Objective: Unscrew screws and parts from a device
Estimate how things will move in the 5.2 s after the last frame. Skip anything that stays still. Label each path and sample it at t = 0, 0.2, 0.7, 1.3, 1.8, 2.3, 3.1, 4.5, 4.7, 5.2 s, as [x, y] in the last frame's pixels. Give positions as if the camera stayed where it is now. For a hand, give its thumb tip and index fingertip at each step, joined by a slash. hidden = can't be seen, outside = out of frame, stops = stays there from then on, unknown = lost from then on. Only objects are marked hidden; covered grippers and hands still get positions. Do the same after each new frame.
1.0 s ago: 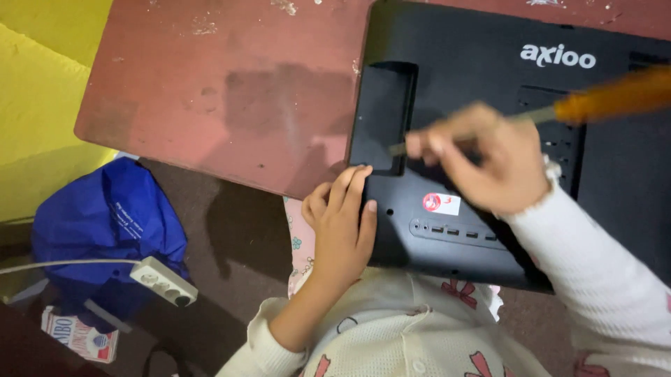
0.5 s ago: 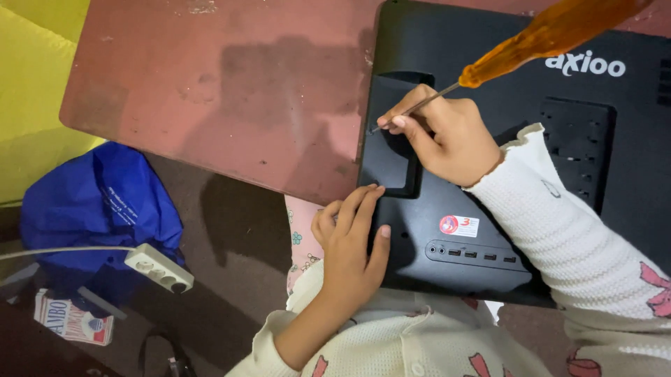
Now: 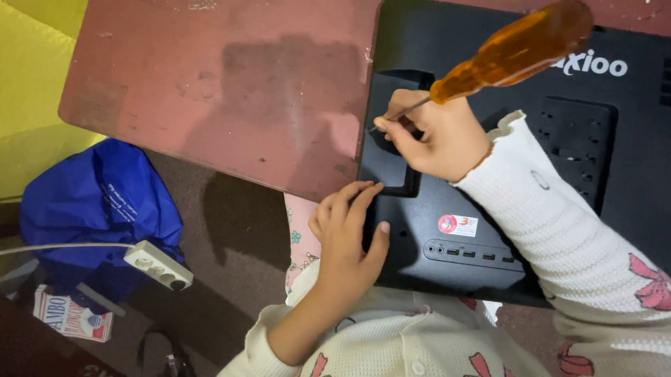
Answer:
orange-handled screwdriver: [463, 81] [458, 53] [432, 66] [419, 65] [378, 75] [381, 75] [408, 52] [383, 53] [370, 63] [373, 62]
left hand: [386, 221]/[382, 185] [349, 167]/[351, 130] [438, 108]/[450, 83] [413, 52]/[418, 96] [416, 93]/[380, 86] [392, 118]/[368, 67] [377, 100]/[386, 45] [363, 106]/[366, 85] [359, 109]/[358, 106] [356, 109]/[360, 81]
right hand: [382, 120]/[386, 126] [375, 113]/[388, 124] [381, 125]/[381, 107] [375, 119]/[379, 118] [380, 124]/[375, 120] [367, 126]/[364, 126] [360, 129]/[363, 130] [368, 117]/[352, 112] [360, 124]/[350, 110] [372, 121]/[345, 114]

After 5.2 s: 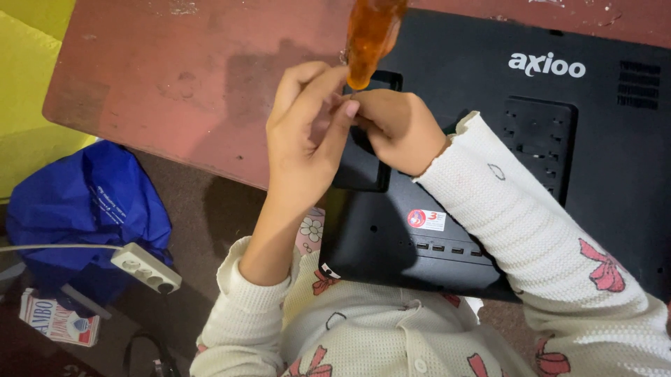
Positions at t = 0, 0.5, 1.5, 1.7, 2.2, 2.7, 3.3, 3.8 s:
orange-handled screwdriver: [364, 60] [356, 61] [340, 58] [343, 58] stops
left hand: [348, 102]/[351, 75] [347, 102]/[351, 94] [342, 98]/[347, 97] [343, 98]/[346, 97] [340, 98]/[347, 99] [337, 100]/[348, 99] [345, 101]/[343, 94] [343, 104]/[349, 88]
right hand: [364, 117]/[339, 110] [359, 116]/[350, 118] [348, 117]/[341, 114] [363, 114]/[342, 112] [360, 112]/[346, 110] [351, 113]/[349, 119] [347, 121]/[356, 124] [352, 117]/[346, 119]

